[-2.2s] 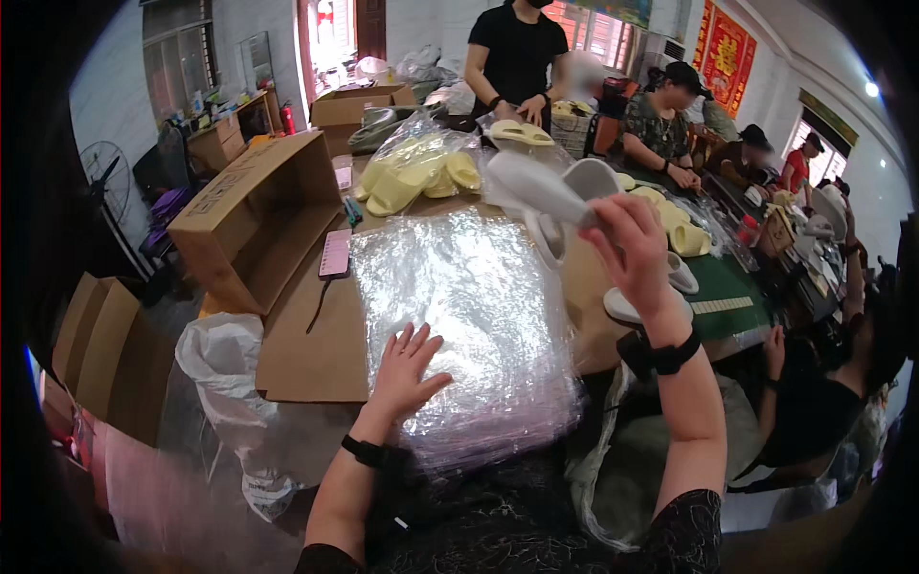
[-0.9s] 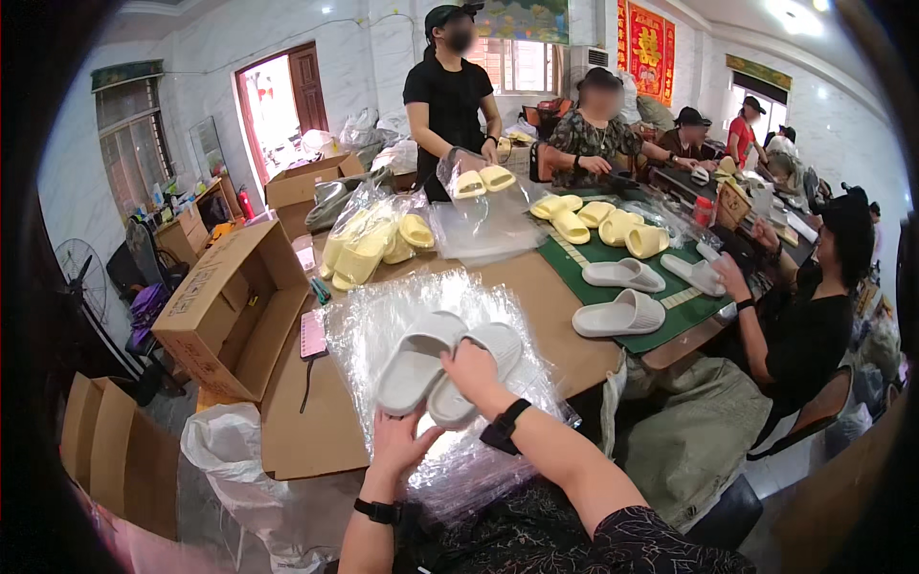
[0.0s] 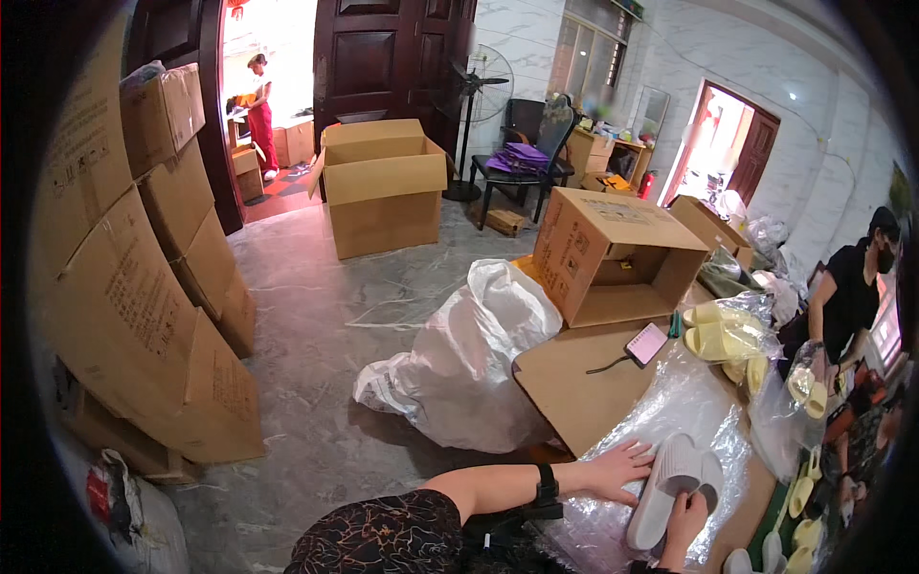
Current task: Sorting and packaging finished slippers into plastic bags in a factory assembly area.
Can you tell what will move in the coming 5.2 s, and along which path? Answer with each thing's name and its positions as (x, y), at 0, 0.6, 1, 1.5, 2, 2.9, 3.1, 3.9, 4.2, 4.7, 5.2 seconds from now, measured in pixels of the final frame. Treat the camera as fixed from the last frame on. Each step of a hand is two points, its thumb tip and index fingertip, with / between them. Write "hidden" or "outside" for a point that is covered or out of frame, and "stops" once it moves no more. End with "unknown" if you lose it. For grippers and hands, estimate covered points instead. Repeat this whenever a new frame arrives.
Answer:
pair of white slippers: (678, 488) (692, 531) (702, 564) outside (657, 559) (660, 563) (669, 560) (694, 480) (708, 487) (692, 486) (677, 483)
clear plastic bag: (675, 452) (675, 452) (675, 452) (675, 472) (690, 470) (691, 469) (694, 477) (704, 491) (699, 487) (676, 484) (666, 482)
left hand: (631, 505)/(654, 469) (626, 529)/(671, 495) (645, 496)/(659, 483) (638, 495)/(654, 486) (672, 485)/(681, 482) (670, 499)/(682, 496) (669, 517)/(690, 510) (655, 566)/(685, 563) (650, 519)/(677, 507) (652, 476)/(670, 442) (648, 473)/(668, 440)
right hand: (684, 496)/(688, 499) (705, 566)/(703, 567) outside outside outside (644, 573)/outside (650, 568)/outside (688, 481)/(697, 481) (647, 522)/(672, 504) (694, 480)/(697, 496) (676, 473)/(686, 484)

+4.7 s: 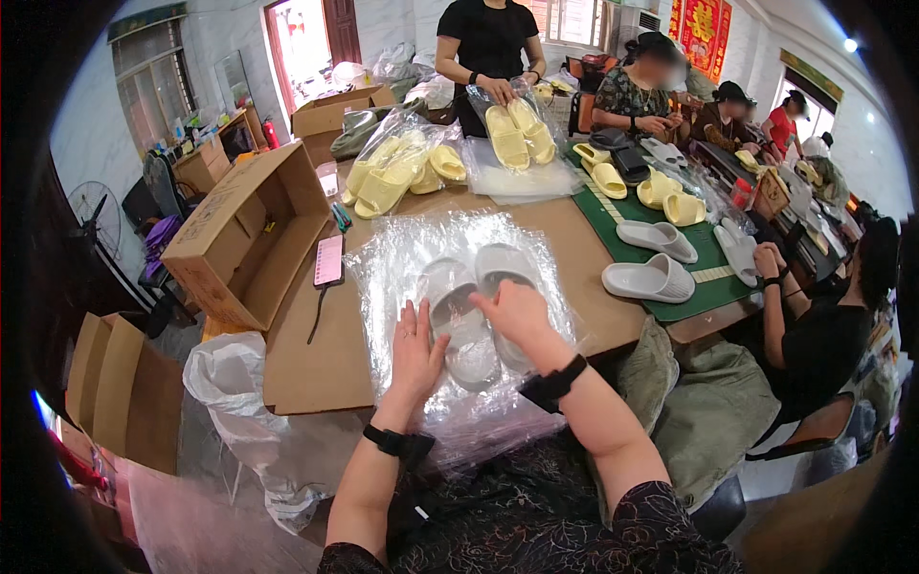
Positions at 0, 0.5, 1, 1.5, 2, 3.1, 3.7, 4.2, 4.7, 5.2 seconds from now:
pair of white slippers: (480, 306) (476, 309) (483, 314) (469, 311) (484, 311) (480, 300) (483, 297) (480, 298) (480, 298) (468, 287)
clear plastic bag: (471, 316) (467, 320) (472, 319) (459, 313) (473, 314) (477, 306) (473, 300) (472, 312) (472, 312) (461, 300)
left hand: (445, 336)/(423, 300) (442, 337)/(421, 302) (439, 334)/(413, 305) (438, 358)/(410, 310) (427, 358)/(398, 334) (405, 366)/(409, 362) (429, 378)/(434, 371) (469, 367)/(436, 319) stops
right hand: (474, 301)/(497, 302) (463, 306)/(485, 299) (525, 408)/(522, 381) (467, 311)/(488, 309) (544, 324)/(567, 316) (561, 349)/(554, 349) (577, 340)/(571, 335) (489, 362)/(498, 326) (518, 315)/(536, 292) (474, 278)/(482, 276)

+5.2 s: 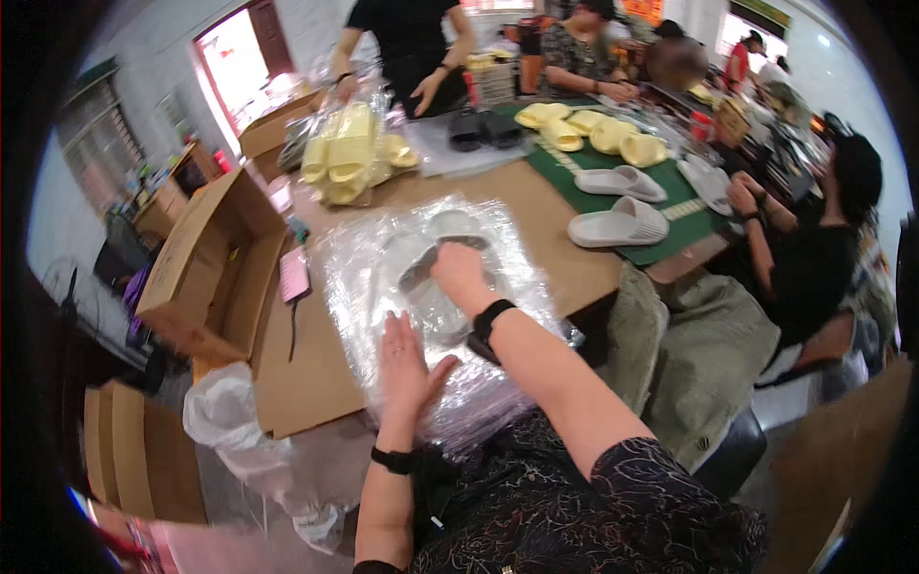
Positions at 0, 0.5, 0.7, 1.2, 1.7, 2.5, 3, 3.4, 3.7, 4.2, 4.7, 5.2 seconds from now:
pair of white slippers: (438, 273) (509, 266) (666, 266) (626, 347) hidden hidden hidden hidden hidden hidden hidden hidden
clear plastic bag: (434, 287) (500, 264) (666, 266) (626, 344) hidden hidden hidden hidden hidden hidden hidden hidden
pair of white slippers: (619, 205) (619, 205) (619, 205) (619, 205) (625, 208) (525, 155) (420, 299) (427, 312) (426, 312) (452, 286) (467, 275) (539, 295)
left hand: (458, 358)/(406, 314) (454, 364)/(395, 323) (455, 361)/(400, 317) (451, 362)/(396, 318) (449, 364)/(393, 320) (462, 359)/(404, 319) (464, 359)/(416, 321) (462, 361)/(430, 327) (455, 366)/(437, 339) (455, 362)/(420, 326) (453, 364)/(408, 325) (447, 362)/(406, 326)
right hand: (442, 263)/(450, 259) (534, 259)/(539, 260) (684, 276)/(688, 266) (649, 340)/(642, 337) (626, 233)/(651, 227) (594, 149)/(595, 111) (484, 225)/(462, 188) (482, 268)/(474, 239) (422, 309)/(448, 287) (443, 275)/(463, 267) (463, 262)/(475, 261) (555, 288)/(560, 285)

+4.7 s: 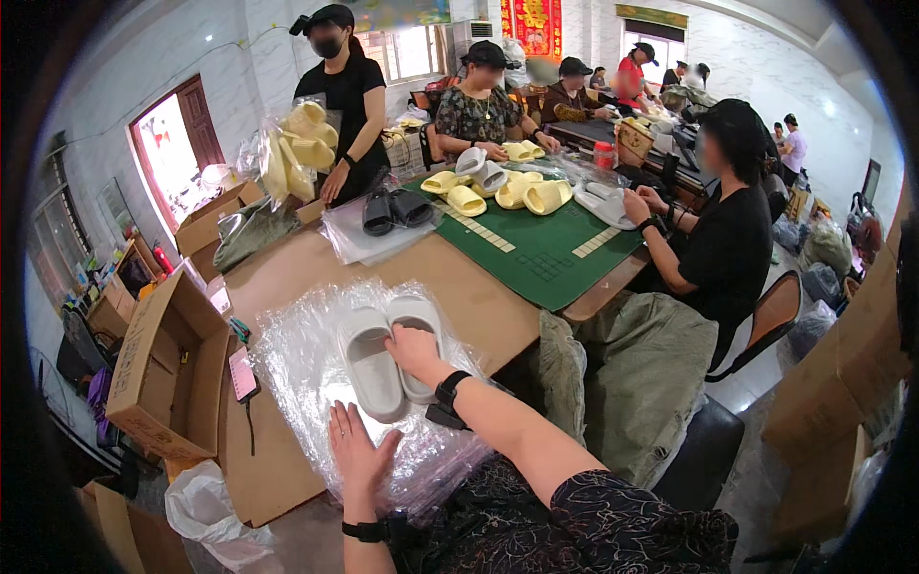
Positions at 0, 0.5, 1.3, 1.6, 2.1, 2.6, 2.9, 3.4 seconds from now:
pair of white slippers: (392, 352) (454, 359) (505, 384) (498, 386) (426, 441) (446, 439) (450, 439) (373, 372)
left hand: (396, 435)/(348, 407) (389, 435)/(346, 407) (393, 426)/(381, 409) (366, 413)/(367, 410) (374, 409)/(378, 404) (383, 416)/(384, 398) (408, 428)/(412, 405) (424, 448)/(432, 420)
right hand: (387, 340)/(398, 337) (473, 348)/(478, 345) (527, 385)/(521, 366) (519, 388)/(516, 369) (472, 449)/(463, 434) (473, 448)/(479, 435) (462, 438)/(470, 426) (378, 375)/(386, 371)

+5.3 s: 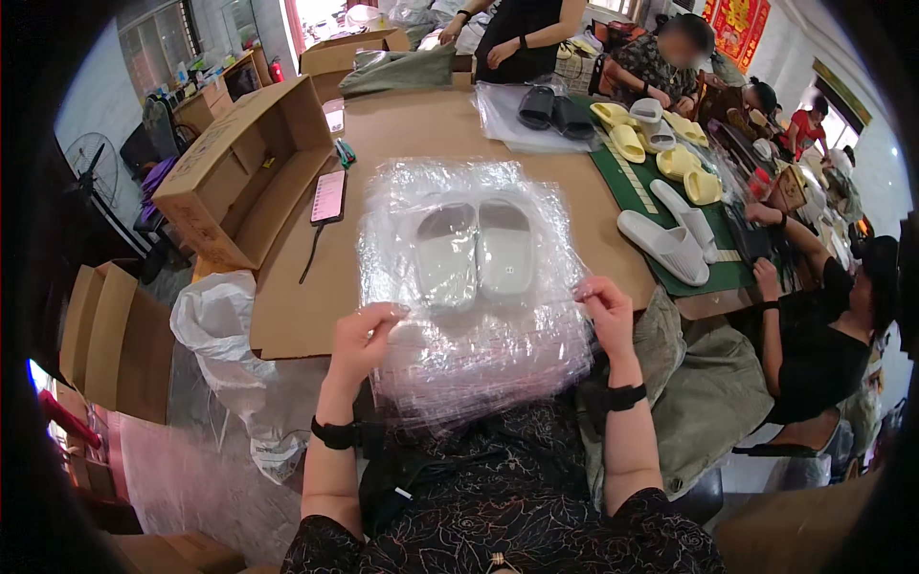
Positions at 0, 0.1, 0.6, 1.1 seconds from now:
left hand: (387, 316)/(392, 312) (397, 344)/(403, 332) (453, 304)/(449, 262) (449, 308)/(436, 269)
right hand: (586, 297)/(581, 292) (576, 312)/(571, 306) (463, 314)/(467, 275) (525, 317)/(546, 282)

